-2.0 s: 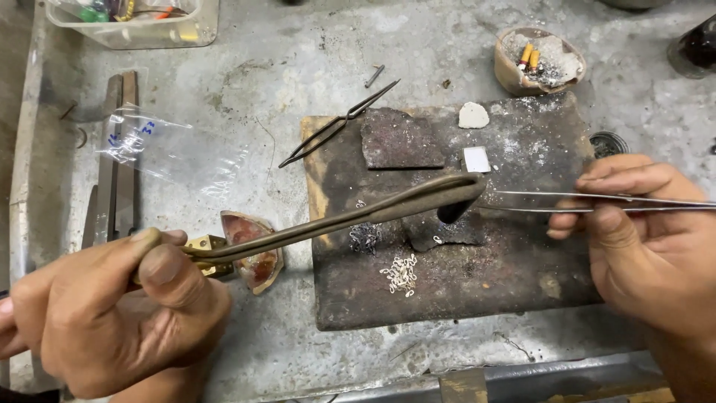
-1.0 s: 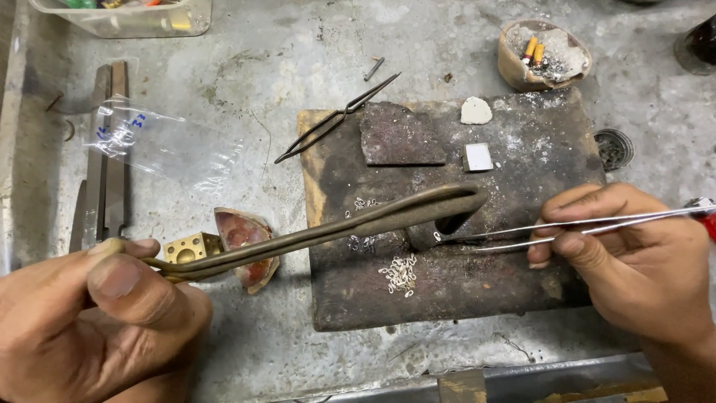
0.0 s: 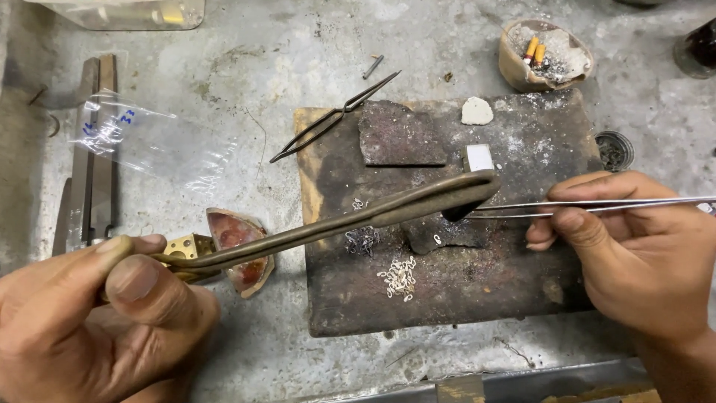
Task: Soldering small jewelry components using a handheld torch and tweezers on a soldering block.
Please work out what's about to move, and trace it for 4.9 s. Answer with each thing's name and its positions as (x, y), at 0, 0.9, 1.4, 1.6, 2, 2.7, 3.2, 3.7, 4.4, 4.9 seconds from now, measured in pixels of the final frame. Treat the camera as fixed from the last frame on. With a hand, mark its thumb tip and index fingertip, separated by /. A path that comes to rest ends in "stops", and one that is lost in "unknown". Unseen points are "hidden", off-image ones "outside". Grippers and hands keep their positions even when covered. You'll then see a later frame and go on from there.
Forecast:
brass soldering torch: (313, 232) (337, 245) (340, 248) (340, 248) (341, 250) (327, 238) (331, 241) (336, 246) (246, 193) (249, 190)
long silver tweezers: (595, 206) (610, 219) (604, 224) (603, 223) (607, 221) (610, 219) (606, 220) (607, 219) (638, 243) (630, 258)
left hand: (143, 244)/(157, 252) (164, 264)/(149, 254) (165, 261)/(150, 260) (168, 258)/(150, 261) (172, 263)/(155, 258) (153, 249)/(150, 251) (154, 258)/(147, 256) (172, 263)/(160, 254) (9, 255)/(89, 245) (30, 247)/(92, 240)
right hand: (558, 210)/(561, 203) (588, 227)/(588, 213) (572, 228)/(574, 217) (571, 232)/(570, 216) (575, 230)/(575, 215) (577, 228)/(578, 212) (572, 229)/(575, 215) (574, 226)/(577, 212) (628, 253)/(618, 238) (592, 269)/(594, 259)

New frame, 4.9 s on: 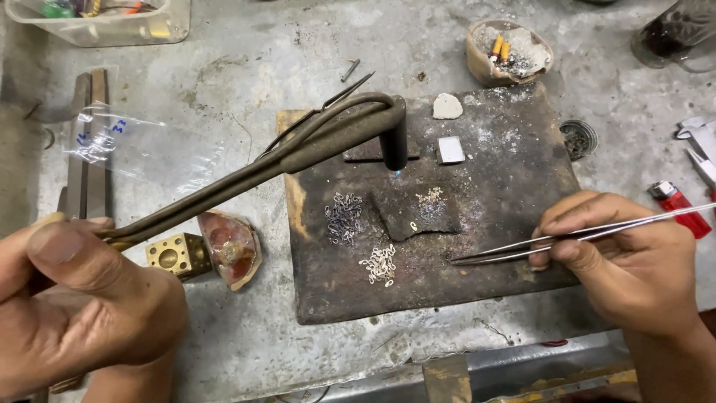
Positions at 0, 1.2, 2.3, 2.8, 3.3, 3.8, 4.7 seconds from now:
brass soldering torch: (233, 185) (247, 192) (329, 237) (317, 224) (333, 245) (340, 251) (339, 247)
long silver tweezers: (587, 233) (584, 231) (577, 218) (575, 224) (583, 212) (582, 209) (577, 205)
left hand: (32, 235)/(88, 234) (54, 234)/(102, 233) (172, 252)/(156, 244) (170, 227)/(195, 257) (182, 258)/(165, 243) (187, 266)/(171, 256) (193, 262)/(172, 251)
right hand: (555, 245)/(557, 236) (552, 242)/(553, 231) (570, 222)/(566, 211) (553, 231)/(554, 220) (556, 216)/(560, 207) (557, 213)/(558, 205) (551, 212)/(553, 204)

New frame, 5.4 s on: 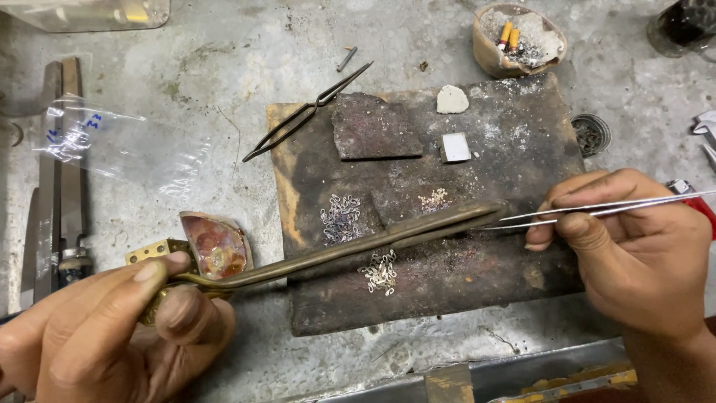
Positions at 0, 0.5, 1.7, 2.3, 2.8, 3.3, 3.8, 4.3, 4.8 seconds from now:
brass soldering torch: (329, 254) (268, 236) (266, 227) (309, 256) (314, 255) (317, 270) (315, 267) (318, 269) (310, 262)
long silver tweezers: (595, 210) (635, 136) (594, 123) (574, 165) (566, 167) stops
left hand: (164, 278)/(143, 267) (70, 267)/(88, 258) (55, 249)/(77, 250) (122, 284)/(99, 270) (127, 284)/(112, 271) (109, 308)/(100, 293) (115, 297)/(96, 292) (107, 299)/(94, 296) (106, 304)/(90, 290)
right hand: (567, 216)/(570, 210) (595, 140)/(598, 136) (553, 129)/(556, 125) (539, 174)/(537, 182) (527, 179)/(526, 184) stops

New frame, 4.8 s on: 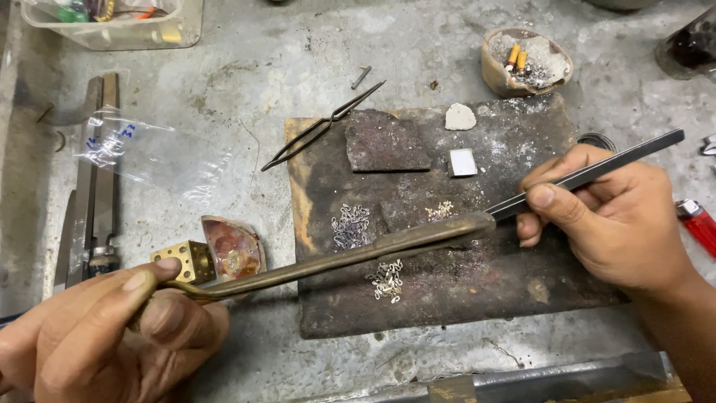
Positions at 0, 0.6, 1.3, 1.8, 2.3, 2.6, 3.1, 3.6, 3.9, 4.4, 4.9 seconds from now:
brass soldering torch: (322, 265) (306, 243) (289, 233) (313, 266) (313, 263) (311, 252) (313, 258) (310, 257) (306, 255) (312, 259) (314, 262)
long silver tweezers: (565, 185) (560, 186) (525, 325) (495, 321) stops
left hand: (141, 294)/(127, 281) (131, 271)/(121, 257) (108, 258)/(106, 250) (126, 285)/(114, 283) (126, 280)/(114, 281) (138, 261)/(139, 271) (136, 269)/(114, 277) (121, 275)/(116, 274) (115, 277)/(105, 275) (119, 284)/(112, 280) (119, 284)/(111, 279)
right hand: (531, 193)/(534, 201) (531, 195)/(529, 200) (551, 352)/(527, 310) (512, 347)/(503, 324) (510, 345)/(501, 327) (510, 344)/(500, 323) (510, 340)/(501, 321) stops

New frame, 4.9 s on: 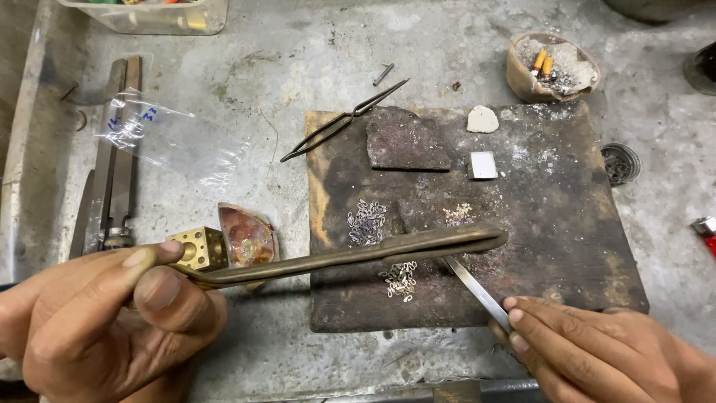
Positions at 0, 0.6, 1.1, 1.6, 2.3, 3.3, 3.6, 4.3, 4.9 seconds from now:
brass soldering torch: (333, 257) (333, 255) (329, 249) (333, 253) (332, 253) (334, 253) (336, 255) (333, 251) (310, 226)
left hand: (142, 266)/(134, 261) (143, 268)/(133, 264) (140, 260)/(132, 257) (146, 264)/(137, 259) (147, 262)/(136, 260) (151, 259)/(142, 255) (150, 263)/(139, 259) (148, 258)/(137, 258) (116, 239)/(119, 238)
right hand: (521, 348)/(513, 327) (525, 351)/(514, 328) (525, 351)/(512, 321) (528, 351)/(515, 327) (529, 351)/(517, 329) (533, 355)/(518, 331) (532, 355)/(520, 329) (531, 354)/(517, 331) (535, 357)/(518, 331)

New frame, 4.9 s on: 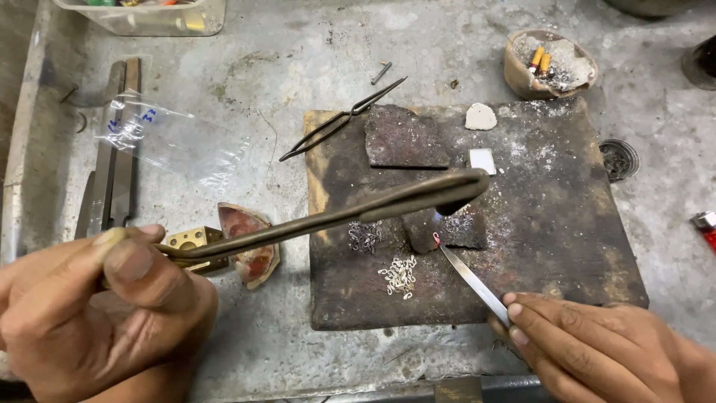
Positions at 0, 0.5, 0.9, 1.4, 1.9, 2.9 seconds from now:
brass soldering torch: (308, 225) (290, 214) (322, 245) (325, 241) (328, 247) (284, 203)
left hand: (115, 239)/(118, 239) (88, 234)/(113, 229) (131, 259)/(109, 262) (134, 248)/(132, 253) (142, 253)/(131, 259) (58, 249)/(94, 239)

